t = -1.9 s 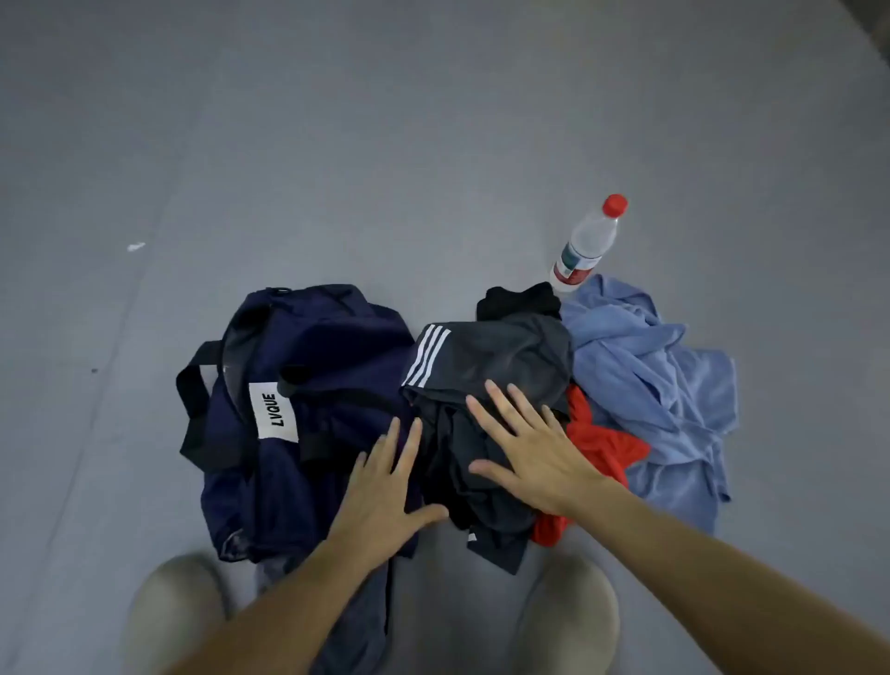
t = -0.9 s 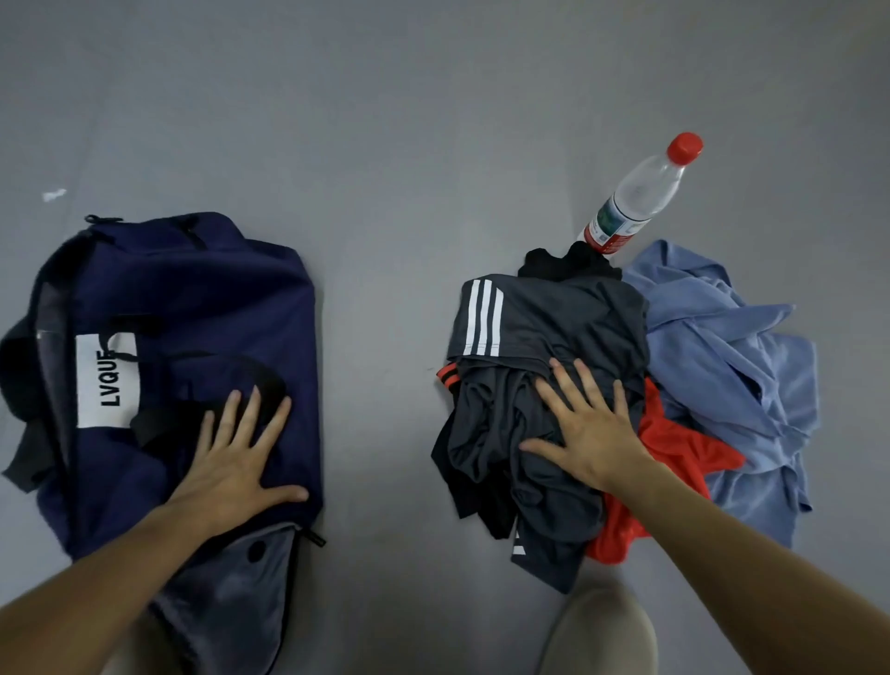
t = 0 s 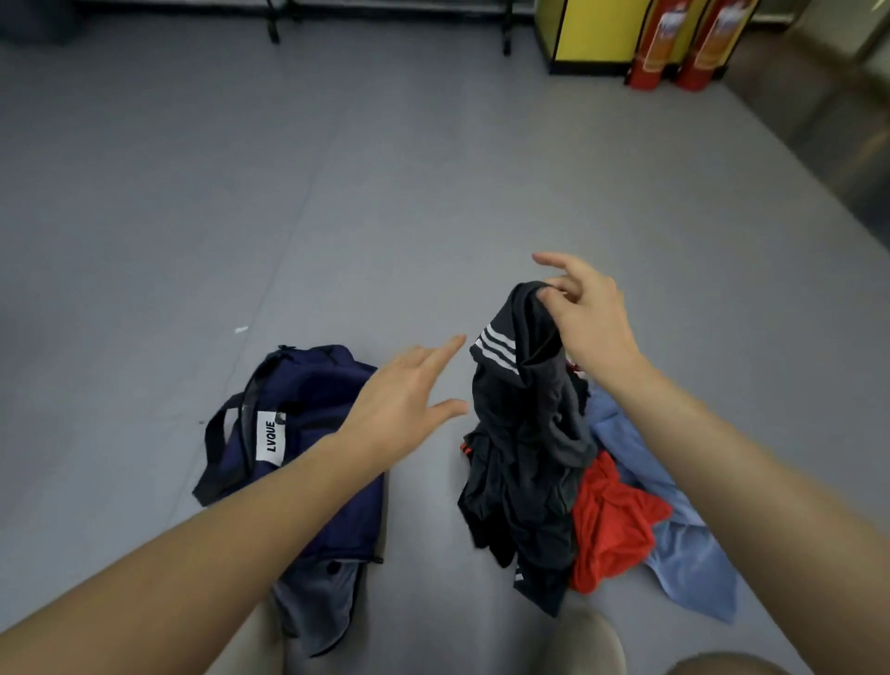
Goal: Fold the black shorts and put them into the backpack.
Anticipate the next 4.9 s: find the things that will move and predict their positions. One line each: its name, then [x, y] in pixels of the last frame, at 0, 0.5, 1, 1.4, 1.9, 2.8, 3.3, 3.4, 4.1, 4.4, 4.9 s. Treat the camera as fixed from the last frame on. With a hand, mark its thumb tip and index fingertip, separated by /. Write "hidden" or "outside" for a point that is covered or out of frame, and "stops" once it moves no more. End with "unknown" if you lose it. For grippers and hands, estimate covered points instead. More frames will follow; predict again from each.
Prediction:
black shorts with white stripes: [528, 383] [441, 447] [420, 436] [417, 415] [412, 426] [396, 430] [404, 427] [398, 446] [385, 440] [373, 450] [382, 461]
left hand: [466, 398]/[458, 327] [423, 369]/[421, 311] [394, 338]/[389, 288] [376, 340]/[373, 337] [370, 367]/[362, 374] [373, 353]/[383, 345] [366, 358]/[367, 350] [373, 355]/[375, 343] [363, 359]/[381, 318] [381, 358]/[376, 311] [400, 391]/[400, 389]
right hand: [547, 293]/[533, 260] [457, 328]/[429, 305] [408, 352]/[401, 357] [434, 368]/[433, 319] [470, 311]/[458, 320] [429, 382]/[424, 336] [448, 352]/[455, 353] [423, 385]/[427, 355] [405, 369]/[406, 336] [392, 346]/[385, 344] [400, 369]/[417, 365]

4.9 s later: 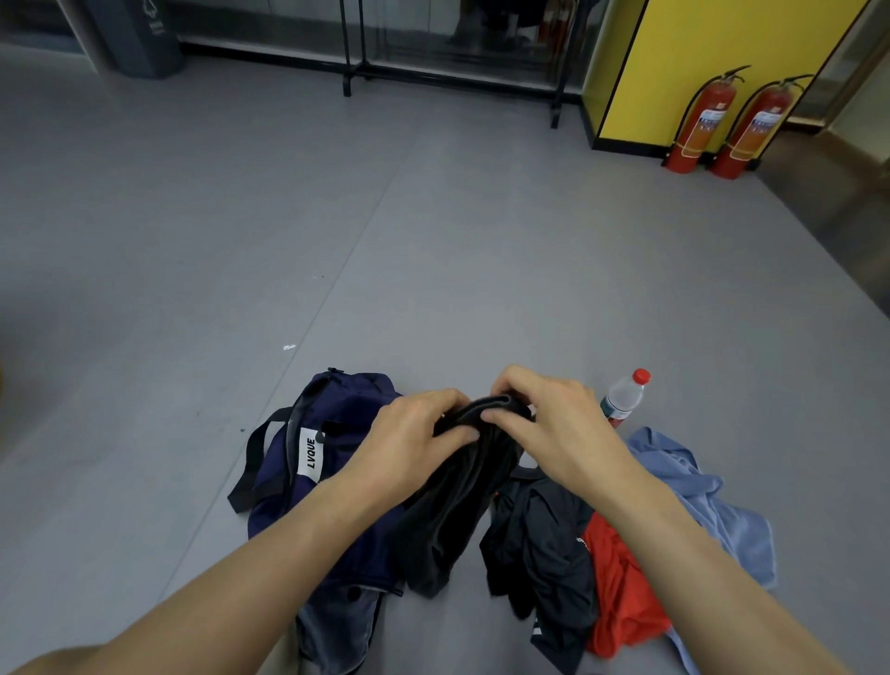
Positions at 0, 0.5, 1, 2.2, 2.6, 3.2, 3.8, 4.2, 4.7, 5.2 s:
black shorts with white stripes: [452, 490] [468, 452] [511, 352] [462, 499] [457, 503] [407, 486] [423, 485] [452, 492] [443, 499] [448, 489]
left hand: [475, 428]/[474, 426] [396, 388]/[394, 389] [416, 317]/[428, 307] [521, 608]/[522, 570] [523, 618]/[511, 547] [353, 588]/[366, 519] [410, 559]/[413, 528] [459, 581]/[455, 548] [423, 614]/[422, 559] [418, 600]/[429, 561]
right hand: [484, 408]/[500, 407] [554, 381]/[548, 376] [600, 352]/[602, 345] [541, 440]/[545, 423] [553, 443]/[554, 433] [404, 388]/[409, 371] [436, 615]/[430, 578] [479, 629]/[475, 564] [481, 631]/[457, 580] [463, 598]/[468, 577]

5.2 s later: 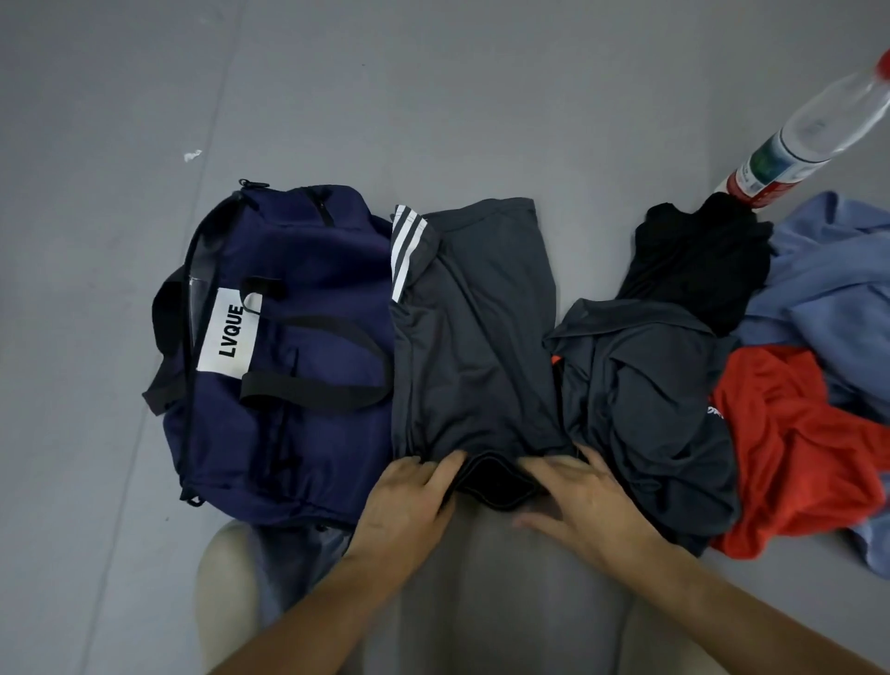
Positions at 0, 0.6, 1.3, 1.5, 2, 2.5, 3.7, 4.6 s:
black shorts with white stripes: [476, 348] [475, 343] [478, 341] [477, 362] [479, 353] [479, 366] [474, 397] [475, 398]
left hand: [450, 503]/[458, 456] [459, 414]/[455, 374] [452, 444]/[464, 390] [451, 421]/[454, 378] [471, 434]/[478, 381] [466, 455]/[470, 378] [449, 396]/[443, 354] [448, 374]/[428, 317]
right hand: [516, 507]/[520, 469] [513, 447]/[503, 405] [534, 434]/[508, 404] [522, 409]/[522, 409] [492, 446]/[499, 378] [515, 433]/[502, 389] [496, 401]/[506, 379] [485, 439]/[486, 394]

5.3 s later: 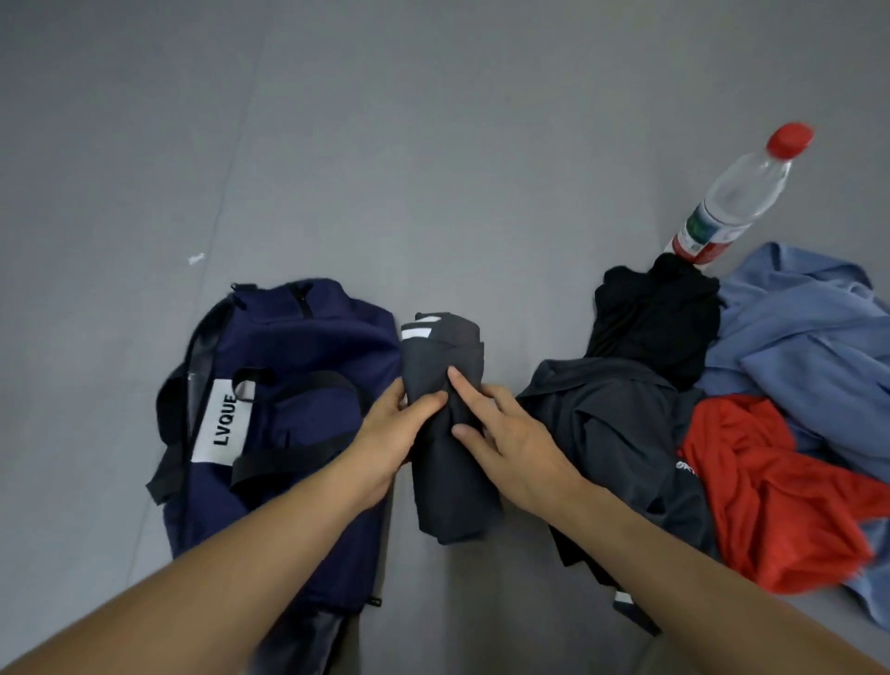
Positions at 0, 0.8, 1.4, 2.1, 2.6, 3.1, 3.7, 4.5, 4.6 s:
navy blue backpack: [281, 438] [282, 455] [295, 461] [291, 453] [286, 454] [259, 460] [279, 458] stops
black shorts with white stripes: [448, 425] [335, 382] [335, 413] [350, 438] [355, 457] [343, 413] [336, 410] [397, 358] [421, 336]
left hand: [447, 391]/[446, 374] [290, 485]/[292, 421] [118, 513]/[124, 510] [306, 479]/[254, 410] [244, 473]/[244, 441] [271, 474]/[275, 449] [342, 509]/[372, 495] [289, 374]/[289, 366] [344, 365]/[346, 360]
right hand: [455, 425]/[453, 363] [340, 384]/[327, 311] [339, 416]/[326, 352] [352, 440]/[337, 381] [356, 458]/[338, 396] [349, 418]/[328, 354] [348, 421]/[319, 364] [409, 360]/[390, 288] [434, 342]/[415, 264]

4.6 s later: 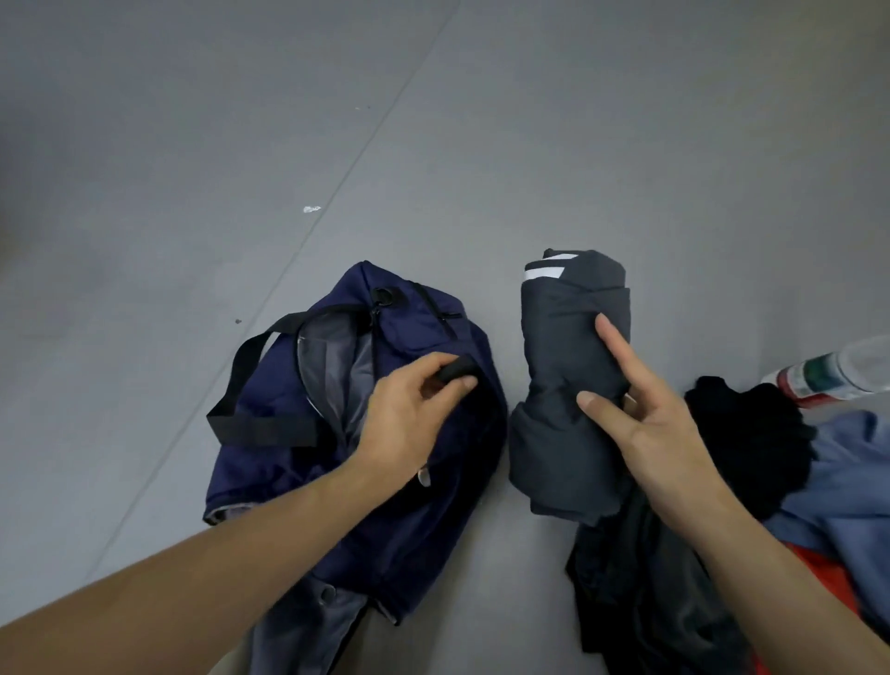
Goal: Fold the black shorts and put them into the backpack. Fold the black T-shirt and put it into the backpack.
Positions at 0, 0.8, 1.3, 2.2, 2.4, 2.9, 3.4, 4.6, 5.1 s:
navy blue backpack: [359, 438] [358, 440] [346, 417] [405, 426] [383, 433] stops
black shorts with white stripes: [572, 385] [357, 412] [325, 382] hidden hidden hidden hidden hidden hidden
black T-shirt with white stripes: [661, 592] [661, 592] [661, 592] [661, 592] [661, 592] [661, 592] [734, 605] hidden hidden
left hand: [469, 379]/[472, 374] [282, 397]/[305, 347] [224, 379]/[252, 312] [290, 396]/[307, 340] [376, 395]/[365, 336] [673, 546]/[695, 453] [663, 477]/[680, 453] unknown
right hand: [580, 396]/[597, 318] [360, 412]/[366, 351] [308, 406]/[337, 340] [430, 416]/[447, 368] [443, 429]/[453, 369] [715, 557]/[744, 488] [723, 517]/[740, 483] unknown

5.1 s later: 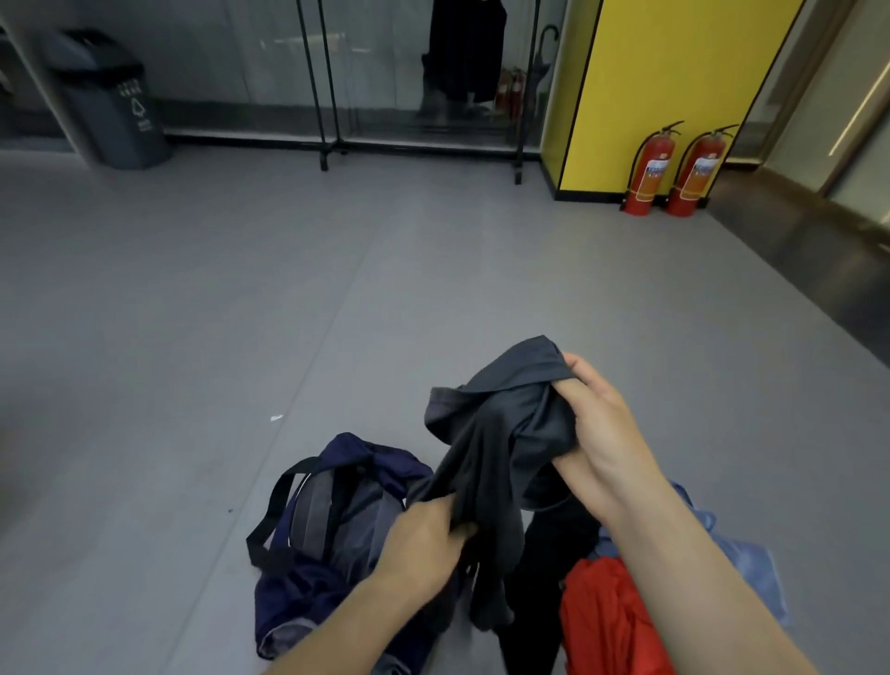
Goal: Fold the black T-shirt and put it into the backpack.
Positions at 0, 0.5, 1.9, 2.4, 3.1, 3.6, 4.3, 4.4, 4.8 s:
black T-shirt with white stripes: [494, 459] [460, 528] [462, 486] [442, 461] [439, 474] [423, 519] [427, 484] [422, 487] [459, 519]
left hand: [474, 523]/[473, 521] [461, 435]/[463, 441] [455, 445]/[452, 406] [385, 391]/[380, 401] [402, 416]/[390, 415] [437, 442]/[439, 415] [379, 406]/[352, 429] [373, 412]/[346, 427] [364, 492]/[379, 438]
right hand: [542, 370]/[529, 359] [466, 569]/[472, 532] [496, 411]/[479, 405] [552, 398]/[542, 407] [580, 387]/[575, 398] [465, 445]/[448, 439] [487, 471]/[494, 417] [502, 477]/[495, 422] [570, 440]/[600, 460]

